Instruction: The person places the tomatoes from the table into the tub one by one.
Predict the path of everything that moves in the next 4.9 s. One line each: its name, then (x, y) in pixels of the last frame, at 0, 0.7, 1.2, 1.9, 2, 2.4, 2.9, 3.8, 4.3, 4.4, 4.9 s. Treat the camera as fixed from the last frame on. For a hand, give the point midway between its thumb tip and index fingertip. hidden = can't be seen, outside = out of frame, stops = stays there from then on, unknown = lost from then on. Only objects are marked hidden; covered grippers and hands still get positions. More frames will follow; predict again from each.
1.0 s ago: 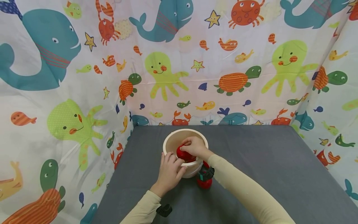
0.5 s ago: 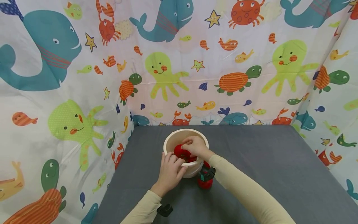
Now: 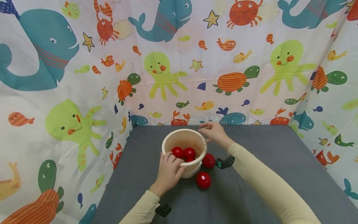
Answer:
red tomato: (209, 161) (209, 161) (209, 161) (208, 161) (208, 161) (208, 161) (208, 161) (217, 134) (201, 131) (197, 131) (186, 142)
right hand: (201, 128) (223, 134) (215, 147) (209, 154) (208, 154) (208, 154) (209, 154) (218, 128) (202, 124) (199, 126) (187, 136)

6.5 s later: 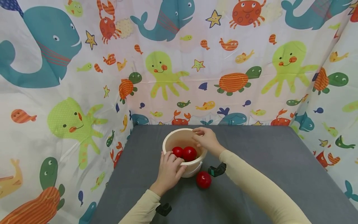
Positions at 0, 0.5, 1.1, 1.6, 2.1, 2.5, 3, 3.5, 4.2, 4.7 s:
red tomato: (204, 180) (204, 180) (204, 180) (204, 180) (203, 180) (204, 180) (206, 178) (219, 165) (222, 142) (209, 131)
right hand: (194, 133) (219, 136) (216, 159) (205, 169) (202, 171) (202, 172) (206, 170) (219, 157) (221, 134) (208, 125)

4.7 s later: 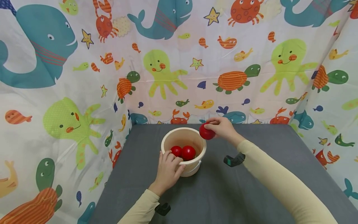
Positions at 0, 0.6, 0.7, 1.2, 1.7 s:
red tomato: (207, 131) (188, 139) (188, 140) (187, 144) (189, 152)
right hand: (207, 124) (188, 133) (187, 135) (186, 138) (188, 138)

